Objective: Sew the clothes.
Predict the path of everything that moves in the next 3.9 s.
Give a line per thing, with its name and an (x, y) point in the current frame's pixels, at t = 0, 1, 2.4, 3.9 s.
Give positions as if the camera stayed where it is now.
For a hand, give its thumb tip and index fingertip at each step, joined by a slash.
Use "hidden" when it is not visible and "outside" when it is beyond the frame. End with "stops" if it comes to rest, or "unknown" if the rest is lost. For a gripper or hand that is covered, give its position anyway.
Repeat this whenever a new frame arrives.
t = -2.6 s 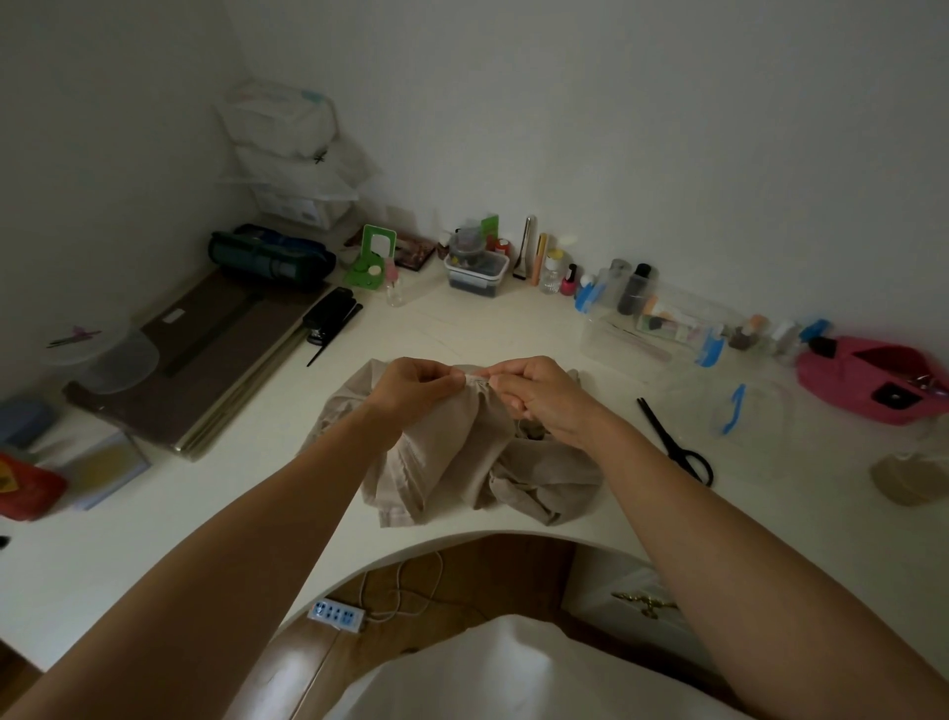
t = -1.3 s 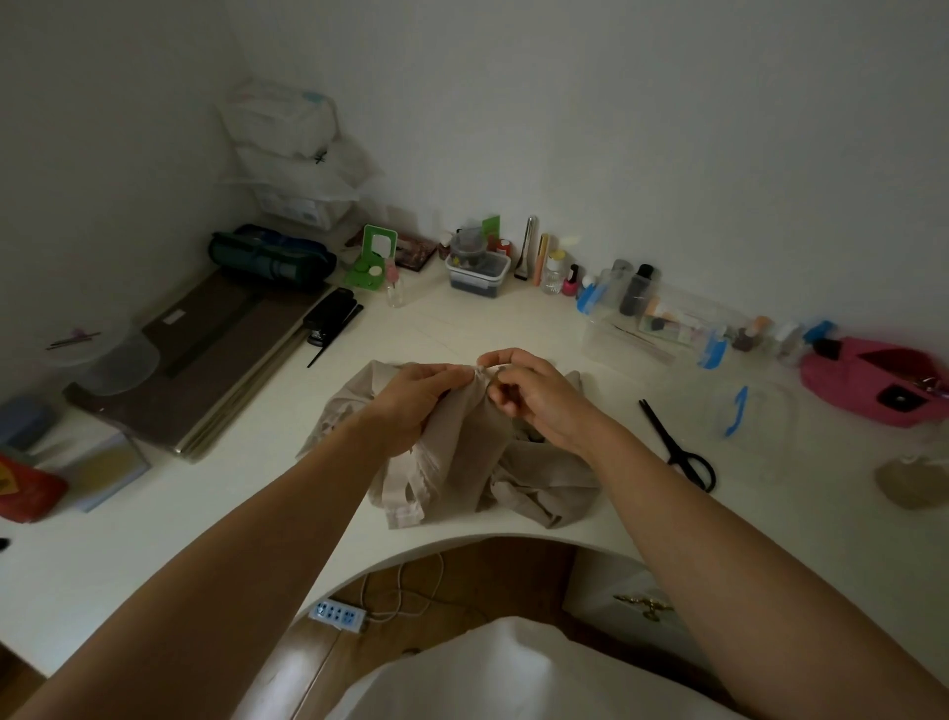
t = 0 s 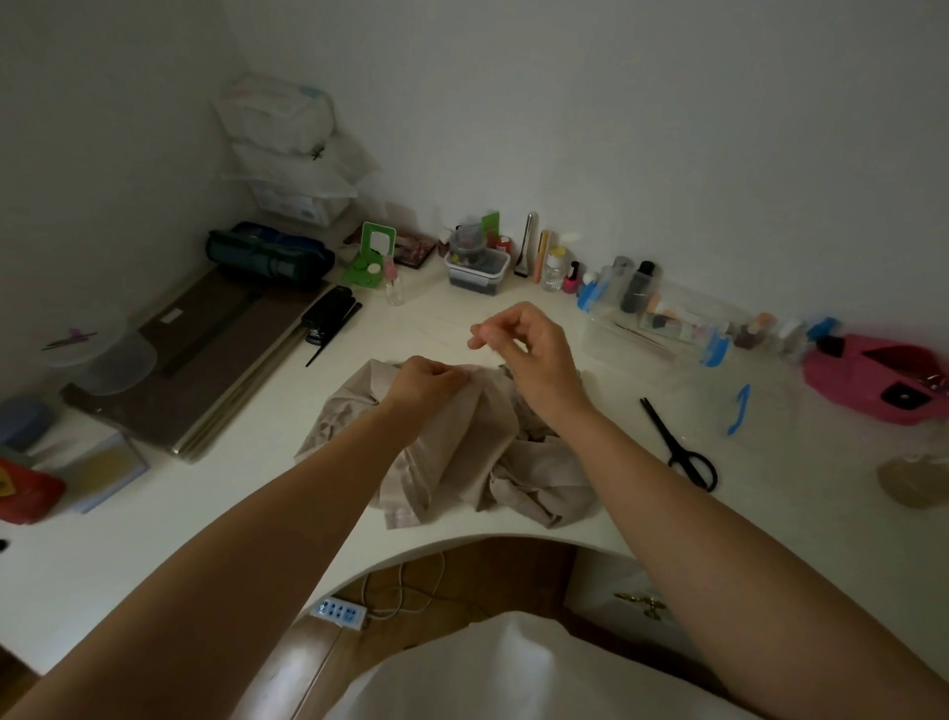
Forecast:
sewing needle with thread: (476, 338) (474, 360) (467, 367) (522, 346)
left hand: (464, 364)/(464, 373) (464, 352)/(468, 363) (457, 364)/(462, 373) (435, 363)/(431, 368)
right hand: (484, 323)/(484, 327) (475, 361)/(474, 360) (463, 368)/(467, 373) (504, 359)/(500, 364)

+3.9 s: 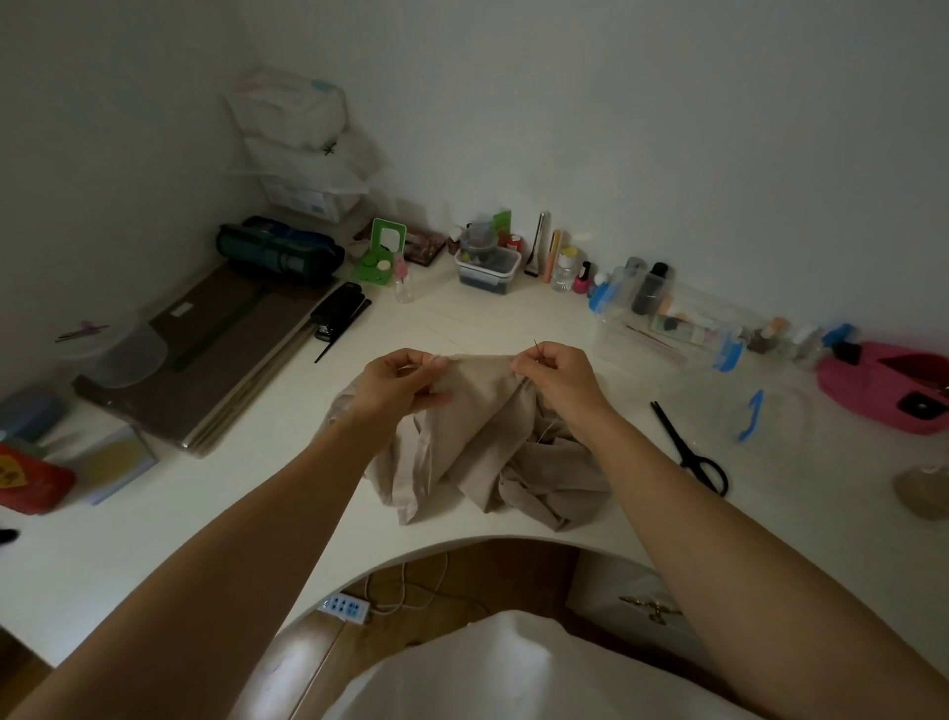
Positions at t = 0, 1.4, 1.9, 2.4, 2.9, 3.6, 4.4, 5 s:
sewing needle with thread: (534, 347) (492, 372) (510, 370) (488, 369) (489, 373) stops
left hand: (447, 364)/(442, 369) (485, 371)/(484, 380) (474, 363)/(476, 373) (473, 358)/(477, 367) (473, 362)/(476, 371) (471, 372)/(468, 378) (466, 370)/(469, 377) (471, 375)/(475, 384)
right hand: (515, 361)/(512, 366) (494, 376)/(491, 378) (518, 361)/(501, 353) (500, 372)/(486, 365) (496, 373)/(483, 365) (490, 382)/(483, 382) (498, 381)/(482, 381) (504, 383)/(488, 383)

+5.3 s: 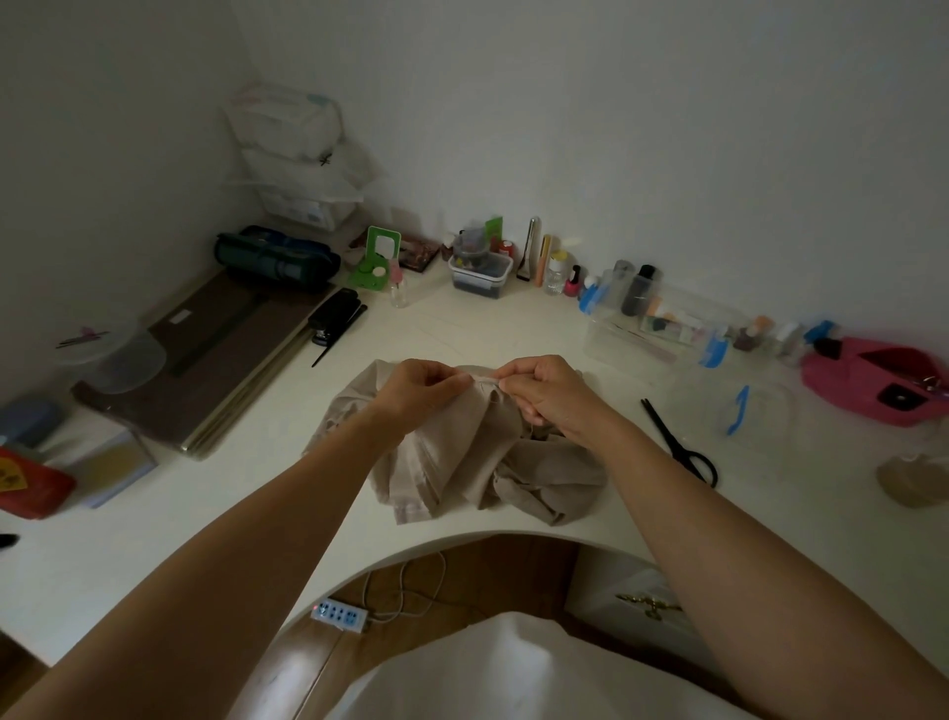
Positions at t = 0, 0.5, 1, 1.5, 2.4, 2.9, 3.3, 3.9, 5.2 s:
sewing needle with thread: (488, 380) (488, 376) (485, 379) (484, 378) (481, 375) (479, 370) (478, 369) (478, 364) (465, 363)
right hand: (503, 384)/(488, 383) (499, 382)/(486, 383) (495, 382)/(487, 386) (491, 377)/(485, 382) (492, 379)/(474, 376) (495, 378)/(471, 376) (495, 380)/(470, 377) (491, 372)/(472, 370) (463, 362)/(471, 361)

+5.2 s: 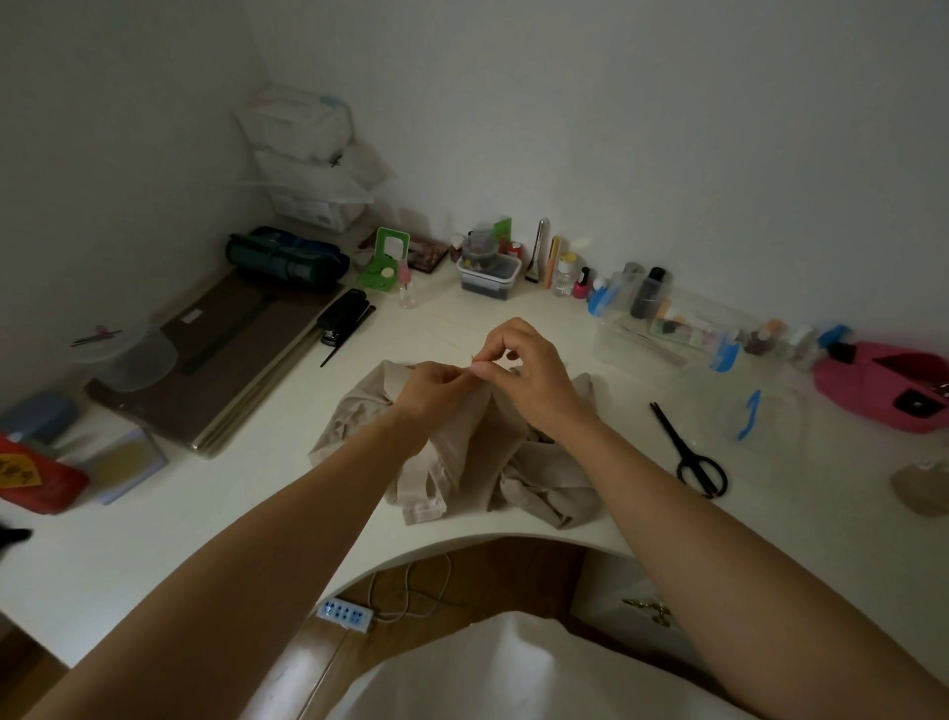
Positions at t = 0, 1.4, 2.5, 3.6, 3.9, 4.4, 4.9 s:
sewing needle with thread: (473, 365) (480, 362) (508, 339) (472, 361) (475, 369) (486, 365) (490, 367)
left hand: (478, 361)/(482, 377) (471, 350)/(478, 363) (469, 354)/(475, 365) (458, 349)/(463, 358) (460, 350)/(467, 360) (457, 358)/(466, 372) (433, 350)/(443, 360)
right hand: (472, 364)/(479, 363) (480, 359)/(482, 358) (508, 336)/(496, 323) (474, 363)/(475, 364) (481, 371)/(477, 371) (486, 358)/(485, 375) (476, 377)/(478, 395)

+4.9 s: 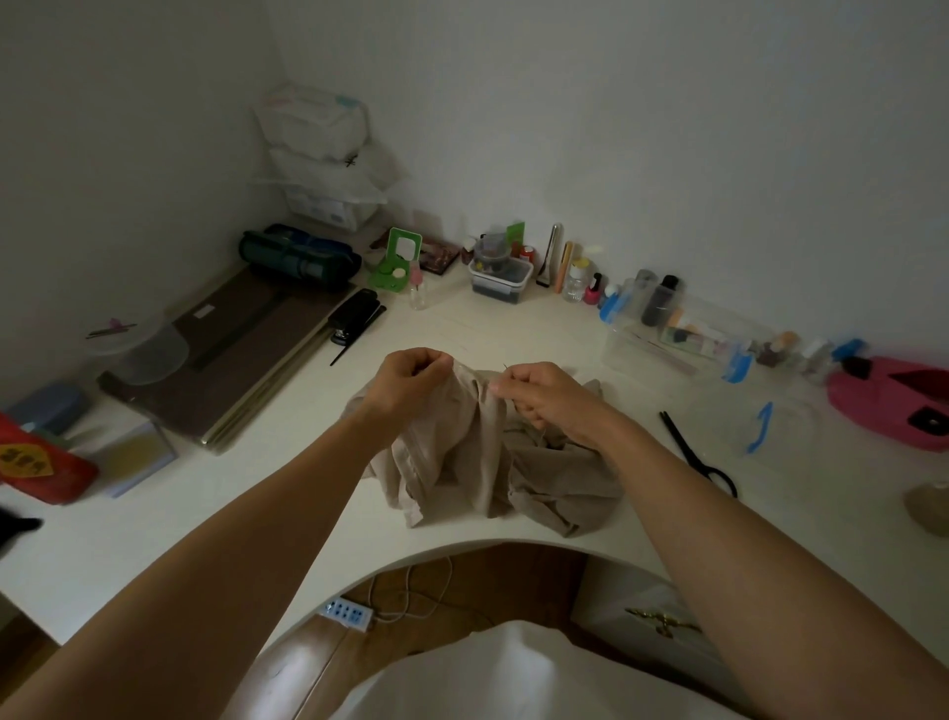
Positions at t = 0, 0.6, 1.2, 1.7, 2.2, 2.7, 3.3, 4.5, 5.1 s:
sewing needle with thread: (503, 373) (534, 366) (525, 375) (534, 360) (492, 374) (482, 407) (497, 368) (533, 358) (533, 357)
left hand: (446, 353)/(455, 364) (462, 358)/(467, 367) (460, 360)/(466, 368) (470, 362)/(473, 372) (471, 361)/(473, 373) (466, 367)/(471, 378) (472, 365)/(479, 376) (471, 349)/(474, 359) (471, 347)/(477, 357)
right hand: (488, 382)/(490, 400) (514, 364)/(526, 375) (510, 383)/(504, 386) (518, 362)/(519, 356) (487, 377)/(487, 380) (476, 416)/(475, 415) (498, 371)/(490, 373) (520, 365)/(518, 370) (523, 361)/(526, 356)

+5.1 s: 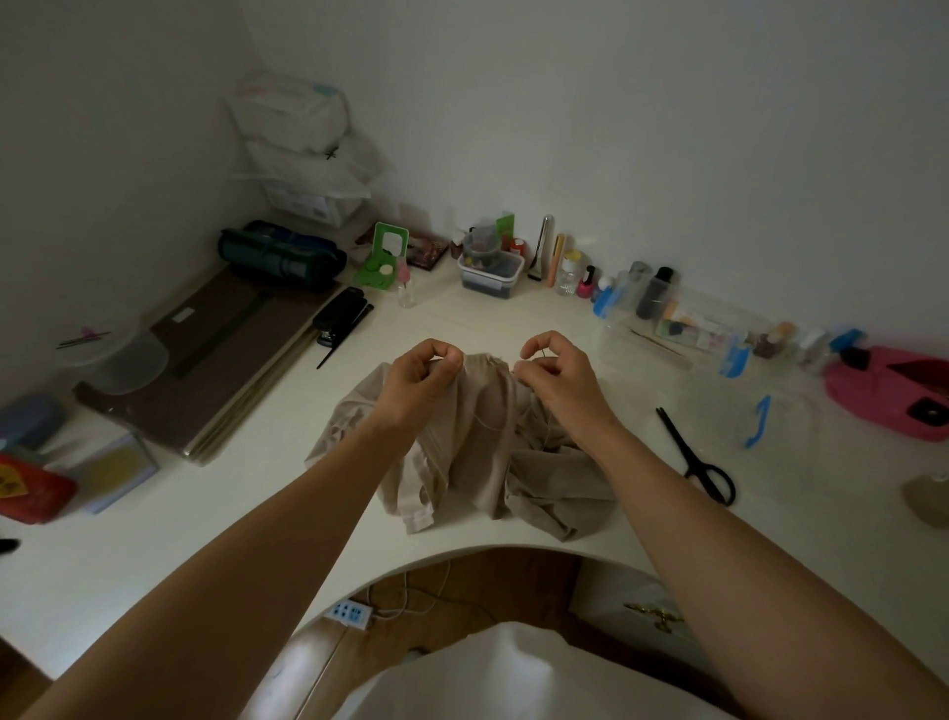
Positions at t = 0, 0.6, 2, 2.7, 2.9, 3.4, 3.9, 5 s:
beige garment: (476, 444) (475, 442) (472, 443) (472, 441) (472, 440) (465, 446) (462, 437) (475, 418)
sewing needle with thread: (525, 359) (513, 352) (477, 362) (493, 361) (482, 383) (466, 427) (461, 468) hidden
left hand: (460, 352)/(466, 362) (457, 350)/(465, 362) (461, 350)/(472, 363) (453, 345)/(463, 359) (450, 344)/(460, 357) (439, 347)/(449, 358) (429, 350)/(441, 364) (403, 334)/(412, 346)
right hand: (514, 364)/(517, 359) (500, 351)/(496, 352) (472, 363)/(478, 366) (482, 374)/(479, 379) (476, 390)/(475, 394) (461, 438)/(462, 438) (461, 482)/(462, 480) (536, 356)/(536, 358)

